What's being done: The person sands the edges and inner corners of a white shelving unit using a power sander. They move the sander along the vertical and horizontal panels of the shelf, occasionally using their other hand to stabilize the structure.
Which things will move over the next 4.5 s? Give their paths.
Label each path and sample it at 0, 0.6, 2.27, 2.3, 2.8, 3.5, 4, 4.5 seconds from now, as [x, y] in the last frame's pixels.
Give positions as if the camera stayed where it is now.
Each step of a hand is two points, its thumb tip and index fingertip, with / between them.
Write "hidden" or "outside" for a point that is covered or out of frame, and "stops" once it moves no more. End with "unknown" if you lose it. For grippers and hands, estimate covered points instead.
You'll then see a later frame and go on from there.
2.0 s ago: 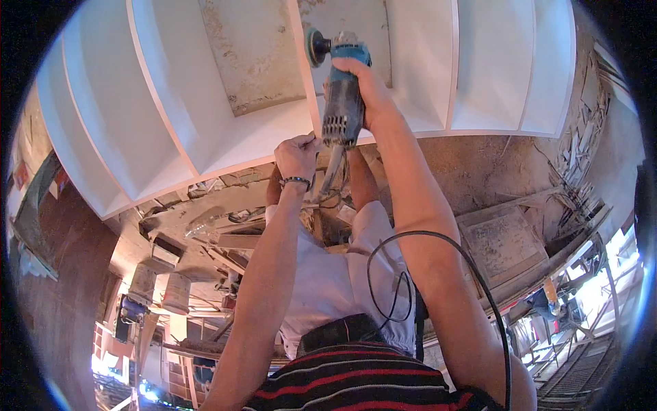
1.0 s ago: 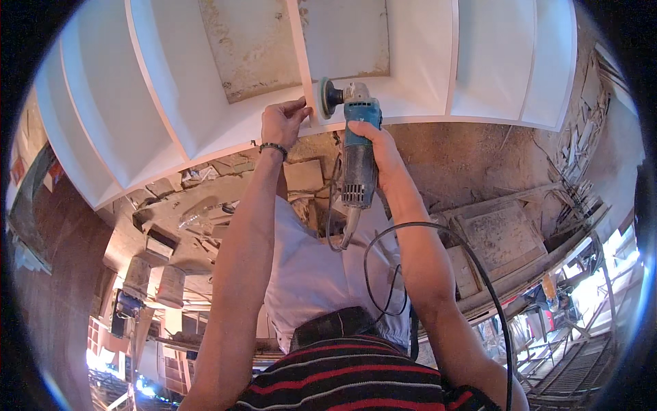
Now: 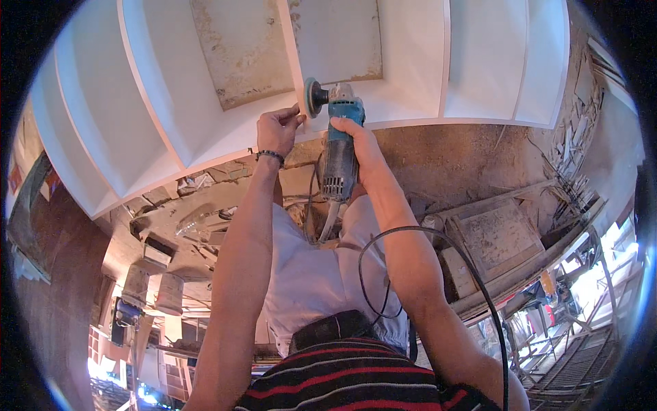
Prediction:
blue corded power sander: [342, 134] [360, 97] [332, 43] [331, 40] outside [451, 112] [458, 159] [315, 164]
left hand: [303, 118]/[298, 109] [313, 120]/[298, 100] [309, 119]/[304, 101] [310, 120]/[305, 102] [312, 120]/[298, 103] [281, 0]/outside [261, 158]/[255, 145] [209, 177]/[195, 162]
right hand: [335, 122]/[333, 130] [357, 76]/[349, 86] [321, 24]/[318, 37] [322, 20]/[318, 33] outside [450, 98]/[439, 99] [456, 152]/[454, 147] [297, 168]/[311, 143]

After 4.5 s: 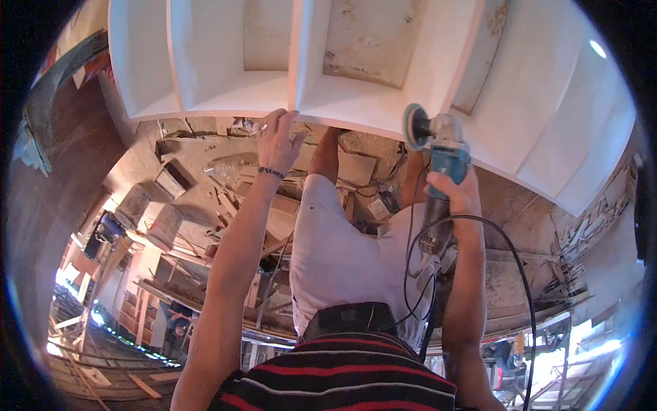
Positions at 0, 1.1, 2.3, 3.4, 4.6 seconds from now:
blue corded power sander: [445, 177] [353, 148] [406, 164] [346, 145] [415, 185]
left hand: [303, 133]/[297, 111] [297, 119]/[277, 90] [293, 118]/[274, 91] [295, 120]/[275, 90] [359, 136]/[358, 119]
right hand: [435, 174]/[441, 156] [330, 151]/[357, 124] [388, 162]/[404, 138] [326, 150]/[354, 123] [407, 198]/[434, 176]

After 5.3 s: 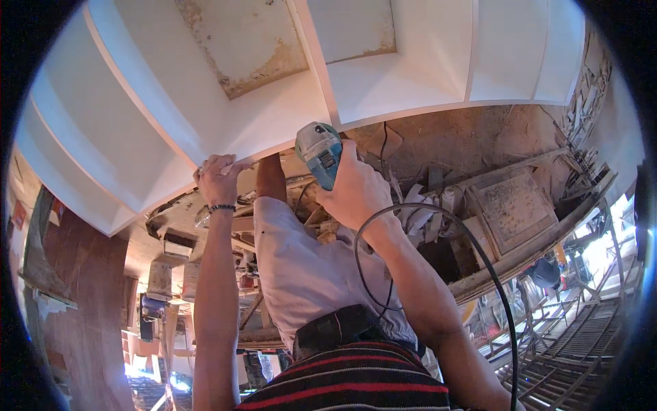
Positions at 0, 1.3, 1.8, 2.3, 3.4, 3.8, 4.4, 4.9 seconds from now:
blue corded power sander: [328, 170] [330, 165] [275, 176] [270, 156] [200, 185] [202, 184] [166, 148] [192, 175]
left hand: [246, 164]/[234, 160] [248, 162]/[238, 158] [212, 161]/[186, 163] [215, 162]/[204, 158] [187, 187]/[164, 175] unknown
right hand: [330, 190]/[351, 154] [326, 186]/[350, 151] [274, 196]/[290, 155] [256, 175]/[266, 122] [208, 198]/[182, 166] [213, 198]/[186, 167] [176, 164]/[150, 129] [199, 188]/[175, 154]

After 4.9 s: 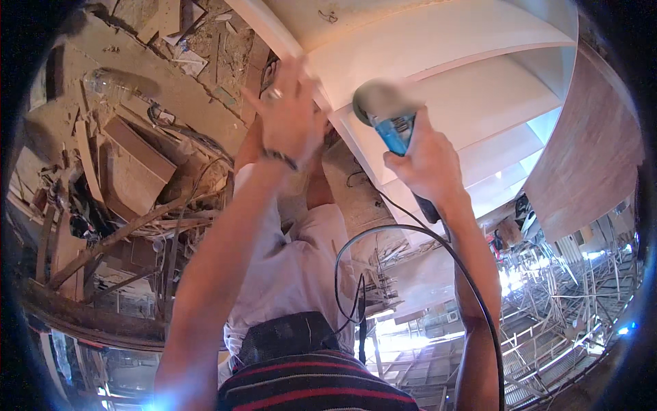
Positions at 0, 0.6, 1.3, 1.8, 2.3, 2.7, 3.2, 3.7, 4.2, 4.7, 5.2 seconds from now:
blue corded power sander: [399, 140] [383, 139] [430, 120] [484, 101] [435, 117] [502, 87] [537, 85] [505, 81] [424, 111] [527, 76] [495, 76]
left hand: [329, 118]/[319, 81] [317, 83]/[293, 24] [305, 82]/[296, 28] [303, 85]/[292, 28] [312, 87]/[305, 32] [348, 109]/[338, 102] [348, 106]/[336, 106] [343, 115]/[338, 102] [338, 156]/[340, 123] [407, 119]/[416, 90] [372, 145]/[379, 108]
right hand: [395, 154]/[415, 118] [382, 158]/[396, 112] [424, 135]/[443, 104] [474, 108]/[494, 86] [437, 135]/[455, 100] [497, 95]/[513, 77] [530, 83]/[537, 73] [500, 90]/[505, 67] [428, 131]/[438, 93] [516, 72]/[522, 57] [490, 81]/[502, 63]

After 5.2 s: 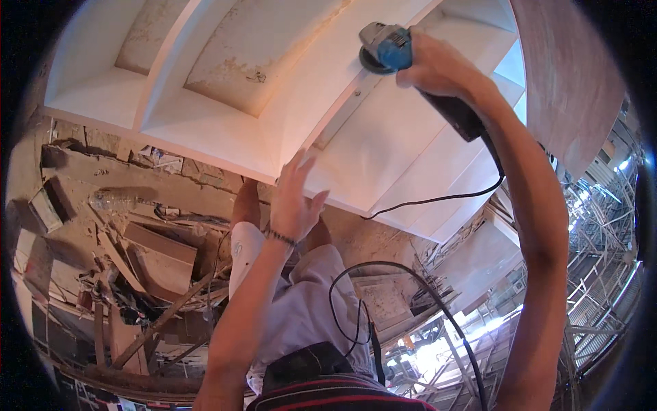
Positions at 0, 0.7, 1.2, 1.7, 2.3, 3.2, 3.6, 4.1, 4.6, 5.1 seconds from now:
blue corded power sander: [409, 64] [351, 174] [415, 220] [400, 217] [353, 221] [317, 224] [315, 222] [329, 190] [360, 165] [349, 210]
left hand: [324, 192]/[313, 158] [266, 207]/[254, 183] [362, 75]/[344, 63] [274, 139]/[265, 128] [255, 173]/[252, 157] [266, 175]/[244, 150] [266, 174]/[244, 150] [263, 175]/[243, 153] [275, 178]/[265, 145] [327, 86]/[327, 67]
right hand: [403, 73]/[411, 43] [353, 196]/[365, 156] [408, 222]/[417, 205] [399, 218]/[402, 203] [356, 217]/[347, 208] [329, 210]/[307, 211] [324, 206]/[304, 210] [340, 172]/[321, 177] [375, 148]/[352, 150] [356, 198]/[343, 197]

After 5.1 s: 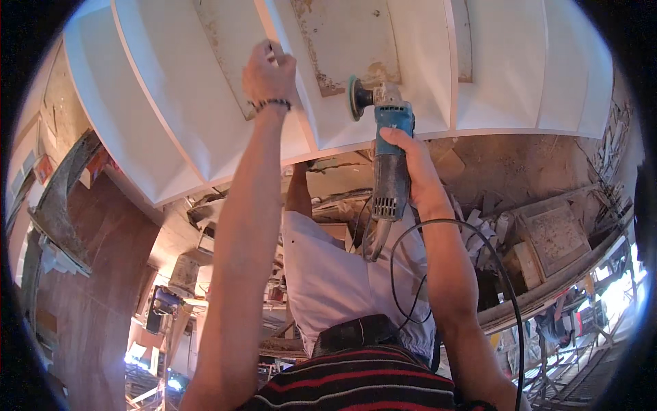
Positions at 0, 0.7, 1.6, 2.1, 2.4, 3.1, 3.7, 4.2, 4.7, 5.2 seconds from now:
blue corded power sander: [392, 147] [339, 130] [316, 52] [297, 20] [308, 73] [391, 167] [512, 191] [526, 255] [503, 304] [481, 391]
left hand: [287, 56]/[272, 46] [313, 145]/[307, 134] [324, 145]/[317, 147] [323, 148]/[315, 149] [319, 151]/[311, 146] [300, 58]/[276, 44] [318, 164]/[318, 139] [321, 168]/[317, 141] [354, 195]/[344, 170] [485, 287]/[485, 280]
right hand: [386, 131]/[383, 134] [328, 111]/[330, 115] [300, 33]/[305, 45] [279, 0]/[285, 13] [293, 52]/[298, 61] [378, 157]/[385, 147] [513, 181]/[508, 176] [534, 251]/[529, 240] [513, 305]/[509, 293] [486, 401]/[493, 386]

